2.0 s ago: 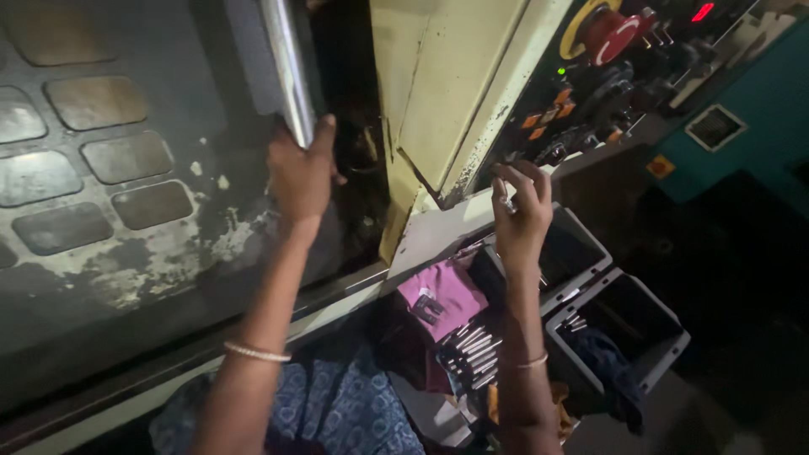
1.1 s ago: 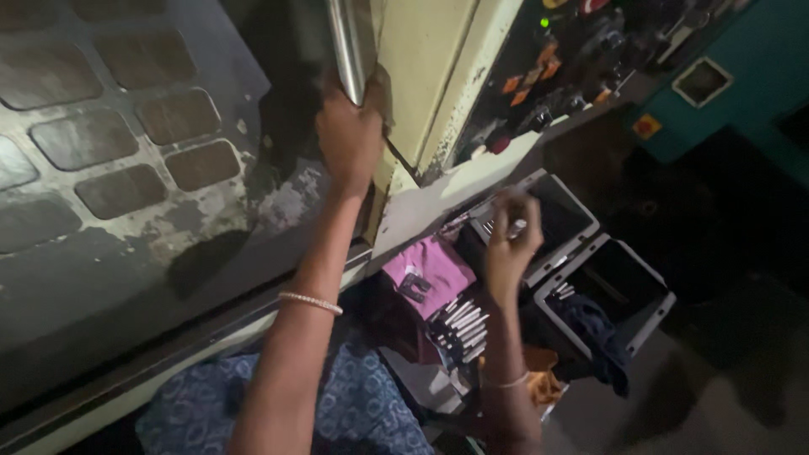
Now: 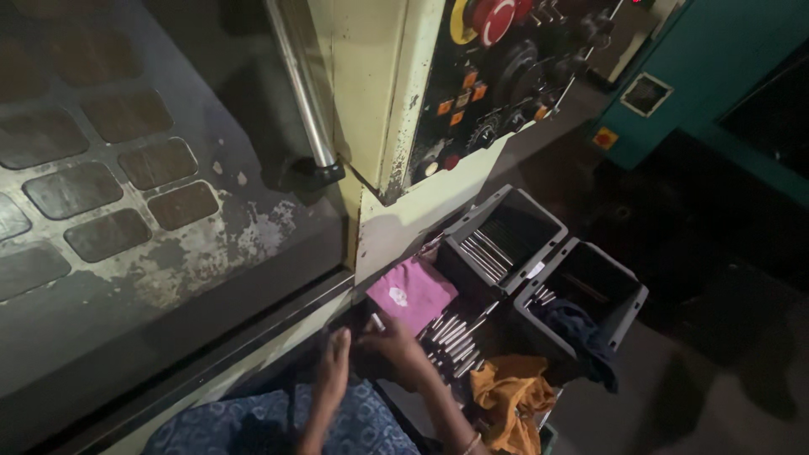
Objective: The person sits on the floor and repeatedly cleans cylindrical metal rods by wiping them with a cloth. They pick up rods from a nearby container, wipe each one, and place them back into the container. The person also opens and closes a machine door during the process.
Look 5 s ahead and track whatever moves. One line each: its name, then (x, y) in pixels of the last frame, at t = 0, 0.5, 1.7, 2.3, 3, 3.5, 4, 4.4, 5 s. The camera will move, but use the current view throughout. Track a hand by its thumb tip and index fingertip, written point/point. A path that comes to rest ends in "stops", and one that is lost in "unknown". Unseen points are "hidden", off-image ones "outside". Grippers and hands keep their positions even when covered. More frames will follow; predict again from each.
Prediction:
small dark gauge block: (363, 344) (333, 346) (255, 379) (268, 361) (266, 368) (284, 370) (266, 393) (274, 375) (260, 371)
shiny metal rod: (378, 324) (359, 361) (285, 380) (334, 367) (270, 376) (304, 376) (293, 391) (292, 361) (274, 375)
left hand: (346, 323)/(348, 317) (280, 341)/(294, 330) (234, 352)/(255, 377) (241, 345)/(261, 368) (254, 346)/(272, 367) (248, 354)/(273, 378) (220, 360)/(286, 369) (251, 363)/(267, 374) (235, 354)/(260, 378)
right hand: (358, 340)/(362, 326) (355, 321)/(347, 322) (284, 395)/(287, 383) (308, 369)/(338, 371) (282, 379)/(275, 369) (298, 396)/(298, 382) (290, 401)/(279, 371) (286, 386)/(288, 352) (287, 382)/(278, 369)

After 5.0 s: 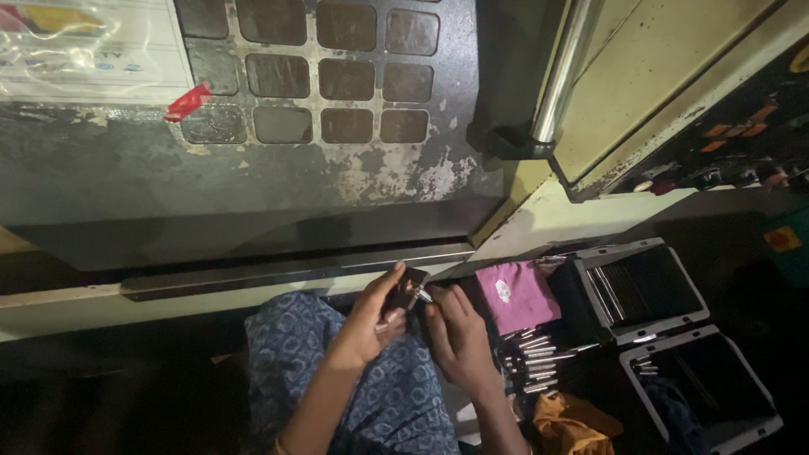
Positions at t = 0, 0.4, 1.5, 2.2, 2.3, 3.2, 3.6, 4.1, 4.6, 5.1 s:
small dark gauge block: (407, 288) (416, 303) (507, 300) stops
dark blue cloth: (670, 407) (670, 407) (670, 407) (670, 407) (670, 407) (704, 430) outside outside outside outside
shiny metal rod: (425, 296) (421, 308) (530, 297) (616, 288) hidden hidden hidden hidden hidden hidden
left hand: (394, 264)/(403, 294) (406, 272)/(413, 294) (440, 320)/(441, 311) (458, 330)/(464, 325) (464, 335)/(468, 332) (533, 359)/(538, 360) outside/(688, 449) outside outside outside
right hand: (434, 307)/(429, 293) (427, 319)/(414, 303) (516, 285)/(514, 288) (612, 273)/(612, 265) (599, 278)/(593, 279) (741, 442)/(752, 439) outside outside outside outside

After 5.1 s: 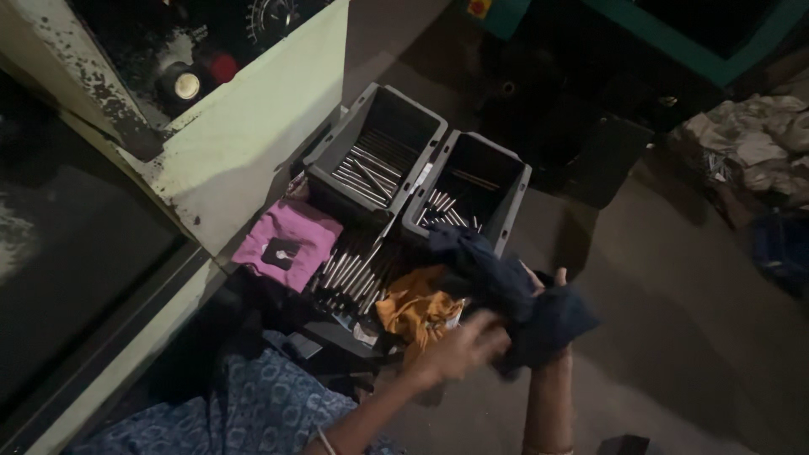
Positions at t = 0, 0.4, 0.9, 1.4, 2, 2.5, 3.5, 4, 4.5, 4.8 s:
dark blue cloth: (518, 303) (479, 345) (487, 365) (453, 302) (453, 291) (443, 302) (431, 312) (429, 277) (396, 328) (393, 312)
shiny metal rod: hidden hidden hidden hidden hidden hidden hidden (429, 242) (410, 281) (415, 270)
left hand: (501, 330)/(500, 318) (414, 277)/(443, 284) (456, 337)/(470, 334) (445, 315)/(456, 320) (415, 310)/(428, 301) (419, 318)/(430, 321) (412, 345)/(424, 325) (429, 292)/(419, 270) (367, 265)/(362, 267) (396, 302)/(400, 319)
right hand: (532, 282)/(519, 267) (501, 322)/(489, 316) (555, 326)/(556, 324) (474, 178)/(477, 179) (475, 194)/(483, 193) (451, 181)/(448, 181) (457, 183)/(451, 197) (444, 290)/(461, 264) (437, 288)/(444, 281) (424, 275)/(405, 274)

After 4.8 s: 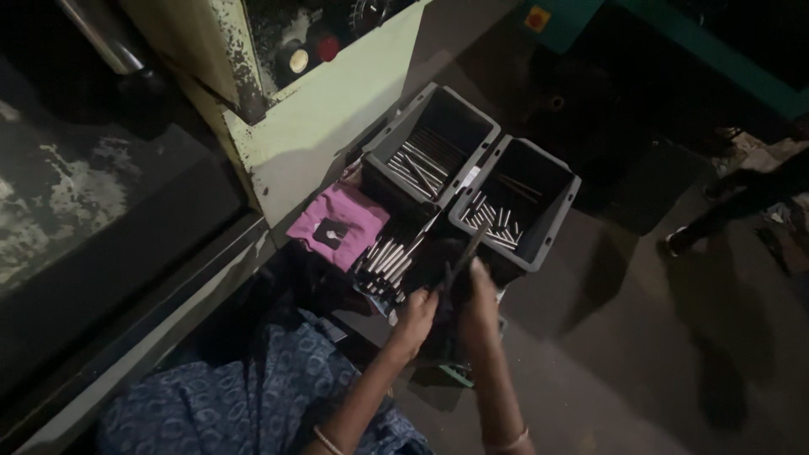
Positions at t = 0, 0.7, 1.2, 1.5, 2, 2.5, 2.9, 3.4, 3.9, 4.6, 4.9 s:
dark blue cloth: (442, 291) (438, 341) (386, 337) (388, 323) (479, 304) (464, 292) (446, 295) (444, 300) (367, 293) (245, 307) (271, 313)
shiny metal rod: (465, 257) (453, 307) (416, 270) hidden hidden hidden hidden hidden hidden hidden hidden
shiny metal rod: hidden hidden hidden hidden hidden hidden hidden hidden (406, 240) (234, 314) (276, 264)
left hand: (441, 286)/(443, 303) (405, 311)/(416, 316) (347, 289)/(368, 284) (355, 301)/(375, 299) (379, 301)/(403, 296) (417, 283)/(438, 277) (416, 321)/(412, 272) (400, 295)/(410, 281) (338, 276)/(365, 270) (185, 266)/(221, 260) (215, 258)/(237, 266)
right hand: (476, 259)/(456, 258) (475, 261)/(470, 266) (420, 285)/(407, 296) (392, 274)/(397, 267) (602, 256)/(583, 251) (504, 161)/(494, 172) (486, 169)/(483, 175) (493, 194)/(498, 181) (438, 269)/(445, 260) (247, 361)/(249, 342) (311, 246)/(306, 240)

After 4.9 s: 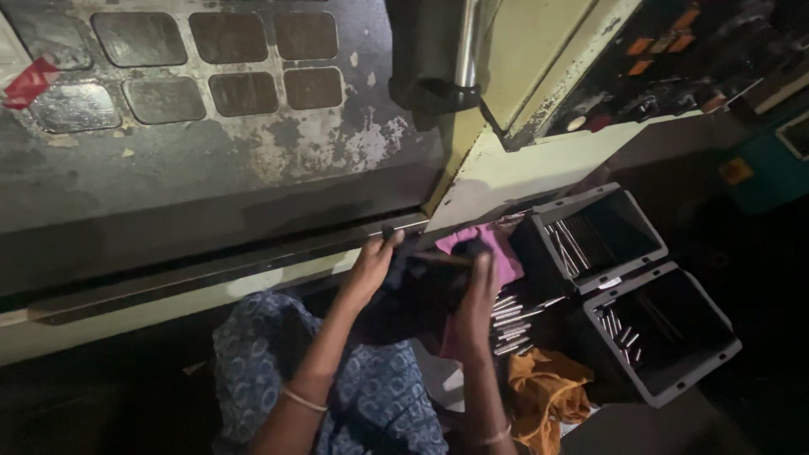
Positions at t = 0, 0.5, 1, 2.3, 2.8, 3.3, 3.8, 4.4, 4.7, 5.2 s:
dark blue cloth: (415, 293) (414, 261) (438, 277) (484, 376) (601, 432) (582, 412) (581, 410) (571, 412) (570, 406) (568, 376)
shiny metal rod: (439, 258) (446, 226) (456, 267) hidden hidden hidden hidden hidden hidden hidden
left hand: (402, 230)/(405, 244) (417, 264)/(412, 263) (419, 278)/(416, 308) (475, 339)/(490, 346) (539, 400)/(545, 387) (535, 376)/(535, 373) (544, 376)/(554, 388) (529, 373)/(529, 372) (520, 370)/(522, 366) (534, 318)/(550, 329)
right hand: (478, 259)/(470, 253) (429, 256)/(438, 241) (494, 246)/(496, 232) (536, 334)/(526, 334) outside/(798, 389) (634, 312)/(657, 314) (615, 302)/(628, 294) (621, 322)/(643, 317) (658, 308)/(668, 320) (657, 387)/(666, 378)

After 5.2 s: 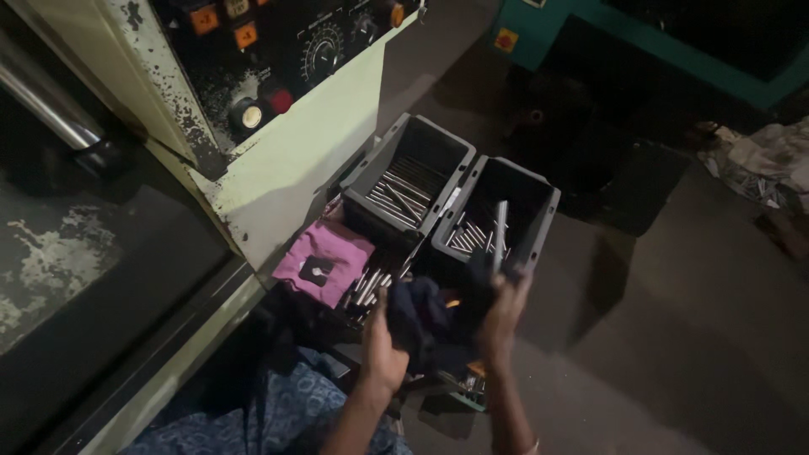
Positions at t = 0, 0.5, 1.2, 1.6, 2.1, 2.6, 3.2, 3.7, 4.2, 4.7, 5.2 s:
dark blue cloth: (436, 322) (333, 330) (285, 311) (285, 324) (266, 383) (290, 366) (320, 371) (358, 358) (439, 360) (512, 274) (510, 274)
shiny metal rod: (499, 236) (320, 338) (309, 329) (302, 324) (259, 335) (272, 317) (340, 304) hidden hidden hidden hidden
left hand: (379, 295)/(403, 290) (295, 299)/(310, 306) (277, 327)/(286, 321) (294, 345)/(292, 330) (213, 300)/(225, 294) (230, 303)/(237, 290) (302, 317)/(314, 312) (335, 328)/(345, 327) (414, 343)/(412, 318) (387, 345)/(394, 334) (377, 346)/(385, 339)
right hand: (502, 282)/(506, 267) (335, 372)/(333, 352) (315, 291)/(308, 272) (295, 253)/(304, 241) (274, 345)/(283, 320) (305, 328)/(314, 315) (350, 323)/(358, 314) (364, 309)/(372, 301) (441, 352)/(444, 316) (472, 235)/(491, 196) (397, 273)/(395, 251)

